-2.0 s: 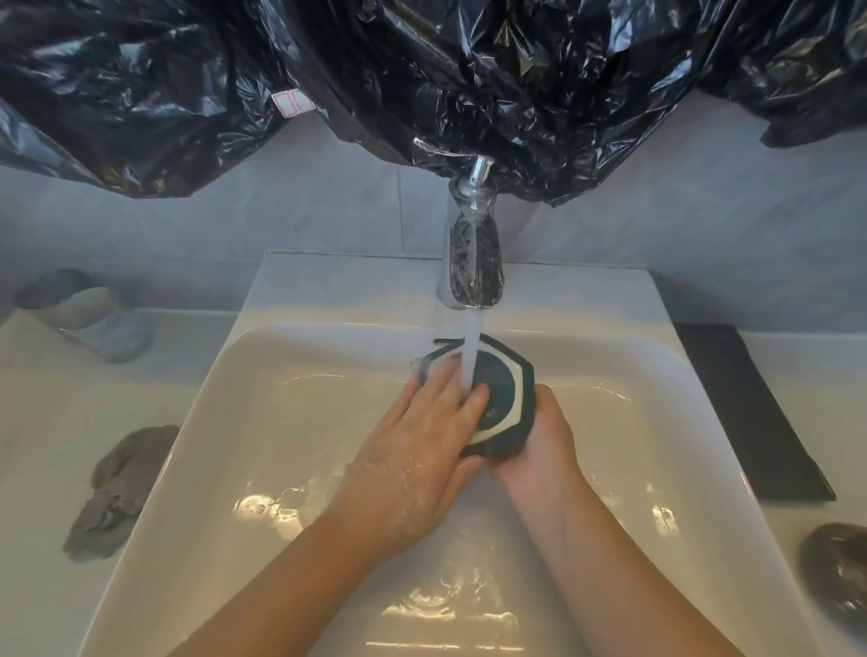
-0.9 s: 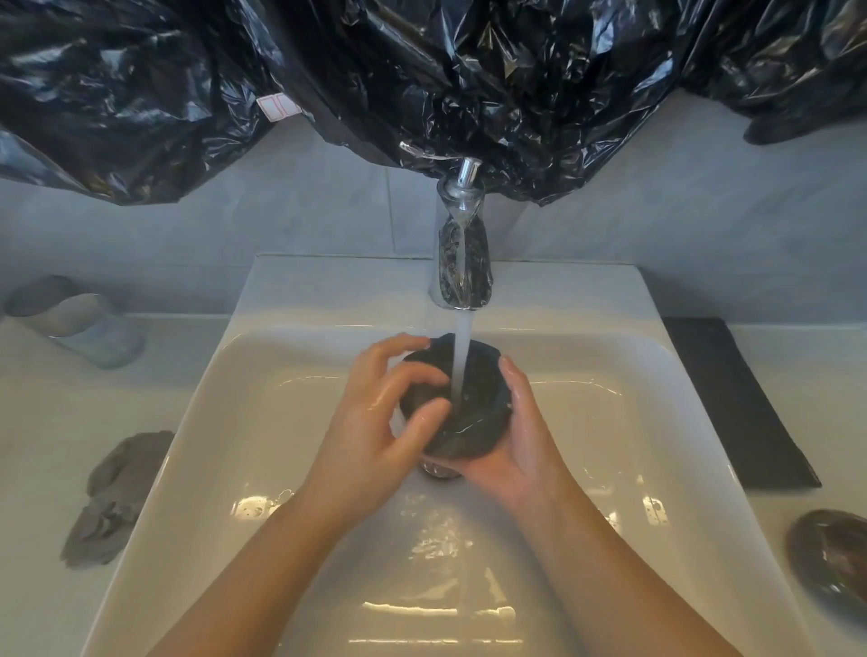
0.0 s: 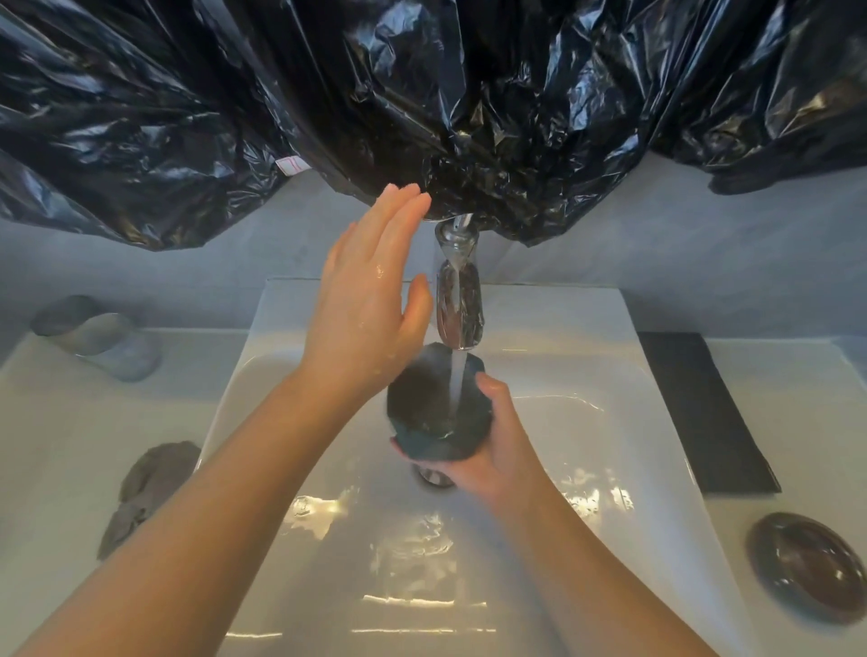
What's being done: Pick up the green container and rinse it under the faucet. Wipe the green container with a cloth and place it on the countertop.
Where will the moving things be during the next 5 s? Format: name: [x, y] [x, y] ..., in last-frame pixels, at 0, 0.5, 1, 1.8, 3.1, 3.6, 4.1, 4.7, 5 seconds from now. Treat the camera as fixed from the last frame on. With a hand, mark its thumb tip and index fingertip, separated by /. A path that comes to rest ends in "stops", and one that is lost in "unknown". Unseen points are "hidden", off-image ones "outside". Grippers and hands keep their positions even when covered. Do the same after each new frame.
green hexagonal ceramic container: [439, 404] [421, 434] [423, 449] [373, 465] [428, 441] [451, 447] [445, 423] stops
gray-brown cloth: [149, 493] [149, 493] [149, 493] [149, 493] [408, 476] [436, 486] [425, 444] [419, 447] [424, 457]
chrome faucet handle: [435, 217] [412, 238] stops
left hand: [419, 272]/[421, 201] [382, 431]/[396, 401] [377, 482]/[393, 421] [186, 414]/[186, 403] [404, 510]/[415, 460] [445, 507]/[443, 487] [464, 452]/[467, 427] [461, 450]/[464, 432] [458, 473]/[453, 435]
right hand: [455, 372]/[427, 368] [429, 419]/[417, 392] [442, 475]/[434, 417] [385, 471]/[390, 461] [431, 448]/[430, 439] [458, 420]/[434, 426] [439, 421]/[443, 374] [445, 422]/[440, 371] [467, 382]/[436, 365]

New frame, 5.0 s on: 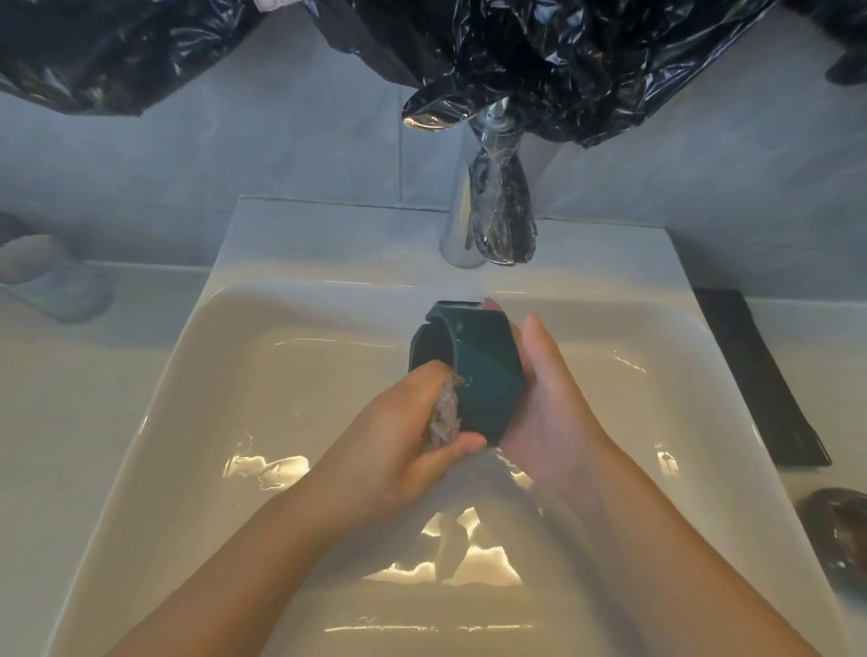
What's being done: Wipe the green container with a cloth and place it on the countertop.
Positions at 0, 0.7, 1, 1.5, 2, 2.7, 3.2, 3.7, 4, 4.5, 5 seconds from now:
green hexagonal ceramic container: [470, 374] [463, 371] [476, 379] [467, 378] [474, 381] [474, 377] [485, 390] [484, 368] [474, 371] [507, 364] [487, 377]
gray-brown cloth: [444, 413] [431, 396] [459, 428] [434, 412] [452, 417] [449, 414] [475, 443] [466, 414] [459, 411] [453, 352] [472, 359]
left hand: [490, 434]/[479, 388] [486, 406]/[487, 383] [496, 442]/[487, 403] [477, 416]/[486, 391] [503, 420]/[503, 401] [500, 423]/[496, 392] [512, 460]/[513, 408] [509, 426]/[502, 383] [507, 433]/[501, 393] [441, 380]/[447, 313] [464, 389]/[497, 386]
right hand: [507, 315]/[458, 300] [470, 360]/[466, 293] [505, 316]/[436, 335] [479, 339]/[455, 306] [483, 363]/[463, 318] [480, 367]/[463, 309] [485, 354]/[458, 323] [513, 324]/[465, 301] [478, 369]/[459, 315] [542, 328]/[478, 310] [522, 343]/[452, 324]

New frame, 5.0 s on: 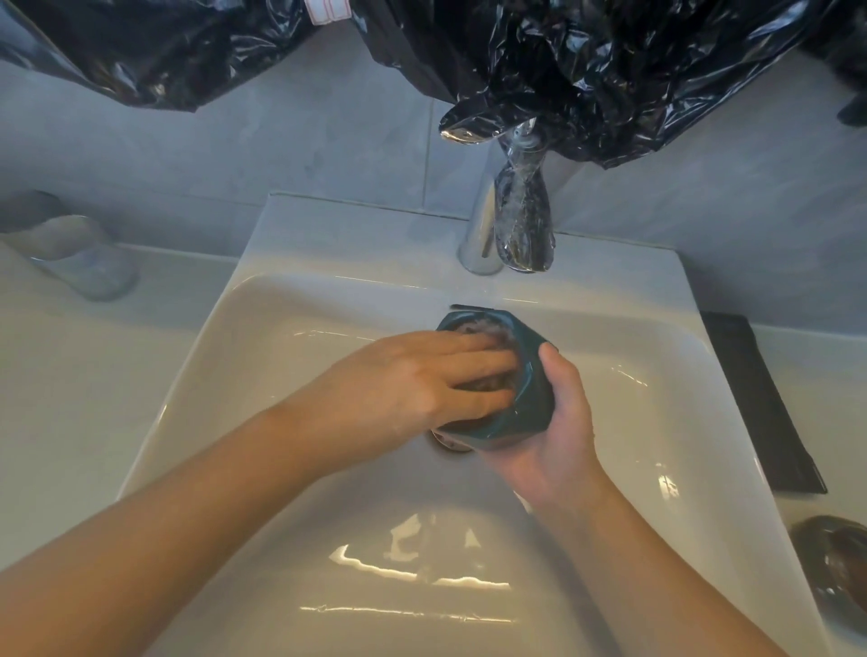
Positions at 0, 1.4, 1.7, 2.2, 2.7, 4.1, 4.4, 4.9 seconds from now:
green hexagonal ceramic container: [499, 378] [479, 378] [473, 371] [492, 393] [481, 379] [476, 386] [462, 383] [466, 375]
gray-brown cloth: [485, 360] [436, 409] [442, 397] [473, 429] [466, 380] [349, 330] [397, 325] [409, 320]
left hand: [476, 388]/[507, 388] [470, 364]/[487, 368] [464, 418]/[475, 366] [456, 413]/[469, 416] [438, 381]/[445, 375] [336, 306]/[364, 298] [415, 357]/[420, 293] [442, 316]/[436, 305]
right hand: [535, 347]/[468, 326] [459, 397]/[483, 307] [507, 338]/[433, 345] [512, 366]/[447, 348] [491, 375]/[440, 347] [512, 343]/[426, 340] [500, 334]/[422, 358] [497, 356]/[487, 324]

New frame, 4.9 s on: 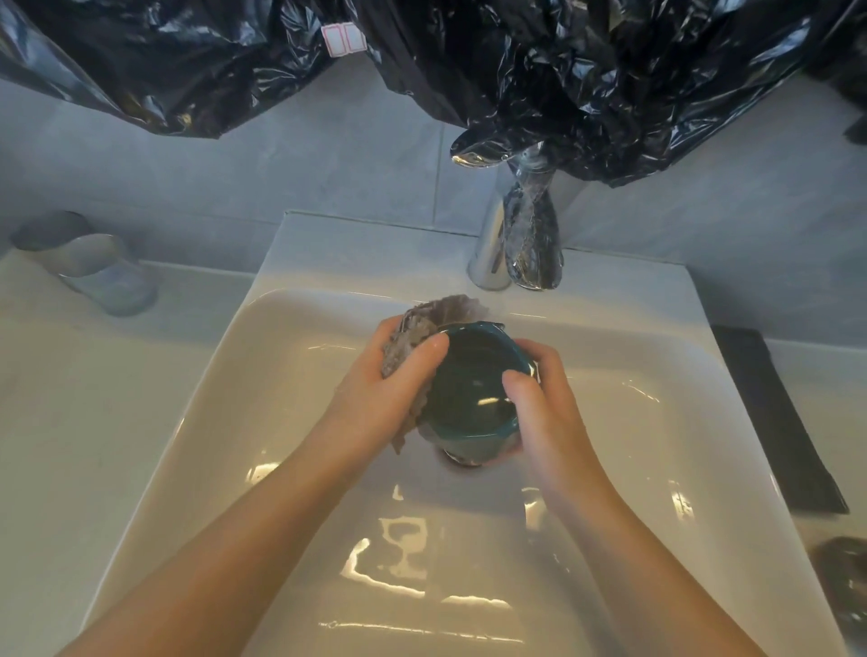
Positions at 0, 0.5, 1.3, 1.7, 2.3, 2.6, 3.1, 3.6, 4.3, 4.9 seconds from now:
green hexagonal ceramic container: [475, 390] [457, 422] [442, 423] [438, 385] [444, 429] [453, 385] [470, 447] [477, 424] [478, 412] [469, 413]
gray-brown cloth: [420, 336] [402, 353] [386, 360] [370, 348] [387, 359] [378, 347] [411, 385] [415, 376] [413, 375] [399, 380]
left hand: [452, 332]/[447, 321] [443, 364]/[463, 365] [436, 379]/[442, 365] [407, 359]/[414, 339] [423, 380]/[438, 388] [414, 362]/[415, 334] [452, 408]/[460, 408] [452, 392]/[449, 364] [455, 392]/[447, 361] [434, 394]/[437, 369]
right hand: [507, 372]/[496, 339] [487, 375]/[457, 366] [482, 385]/[454, 374] [481, 368]/[468, 335] [475, 385]/[446, 389] [498, 372]/[478, 336] [511, 403]/[466, 401] [521, 398]/[487, 374] [524, 395]/[489, 375] [509, 394]/[490, 363]

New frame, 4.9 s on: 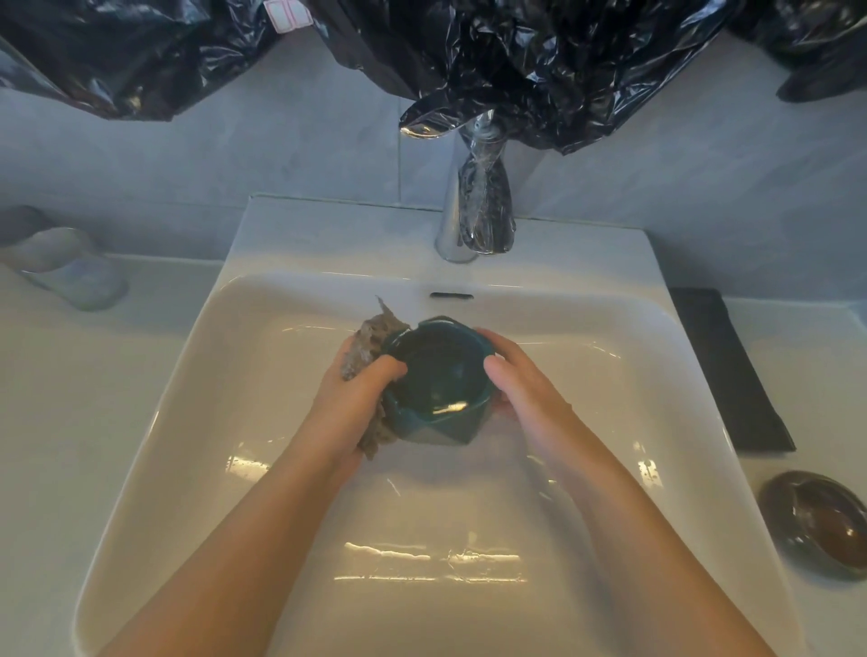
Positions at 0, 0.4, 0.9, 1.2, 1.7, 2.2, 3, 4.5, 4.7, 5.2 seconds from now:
green hexagonal ceramic container: [439, 379] [448, 404] [443, 369] [440, 431] [426, 407] [438, 392] [439, 378] [449, 350] [442, 360] [460, 363]
gray-brown cloth: [371, 352] [383, 354] [372, 343] [392, 367] [383, 343] [350, 307] [310, 303] [319, 402] [254, 370] [355, 366]
left hand: [405, 364]/[407, 340] [422, 375]/[430, 356] [412, 360]/[404, 339] [430, 402]/[433, 375] [414, 369]/[407, 343] [356, 291]/[370, 271] [346, 329]/[373, 284] [368, 369]/[384, 331] [340, 328]/[326, 292] [409, 358]/[426, 321]
right hand: [474, 358]/[458, 331] [489, 366]/[448, 378] [479, 367]/[464, 331] [475, 392]/[438, 392] [395, 462]/[426, 322] [448, 408]/[426, 349] [469, 378]/[417, 349] [437, 399]/[476, 307] [444, 394]/[447, 314] [457, 363]/[423, 334]

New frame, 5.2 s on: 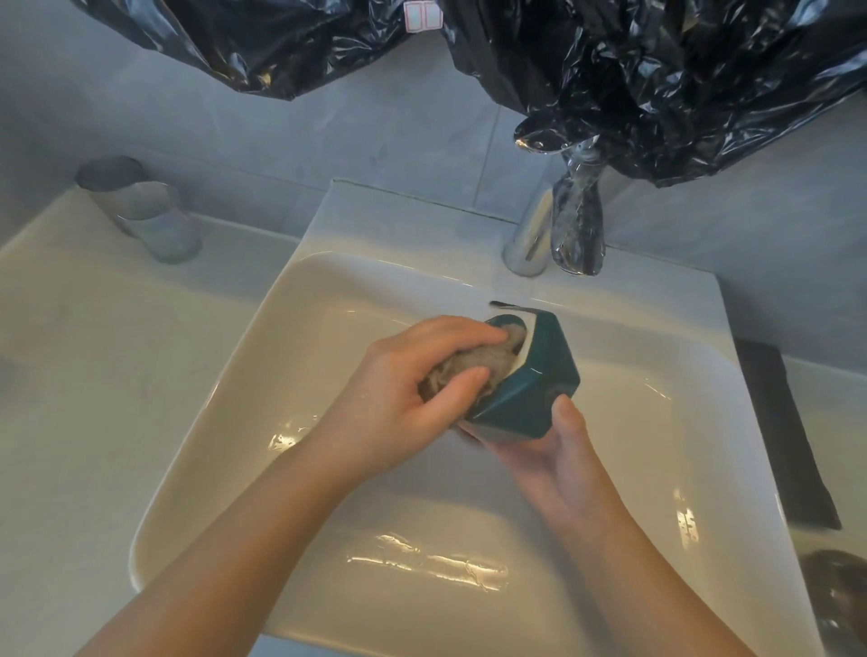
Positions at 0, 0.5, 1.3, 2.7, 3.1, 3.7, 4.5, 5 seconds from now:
green hexagonal ceramic container: [522, 375] [522, 377] [533, 375] [433, 397] [444, 384] [442, 390] [858, 414] [815, 381]
gray-brown cloth: [474, 363] [491, 357] [501, 370] [212, 347] [197, 379] [197, 379] [197, 379] hidden
left hand: [480, 362]/[500, 329] [499, 363]/[519, 329] [505, 373]/[529, 353] [233, 361]/[229, 336] [218, 298]/[222, 278] [453, 377]/[430, 358] [848, 360]/[846, 382] [783, 372]/[758, 350]
right hand: [526, 375]/[483, 340] [527, 373]/[483, 344] [536, 374]/[485, 341] [429, 404]/[441, 351] [437, 406]/[452, 344] [405, 437]/[447, 312] outside/[854, 414] [864, 384]/[837, 382]

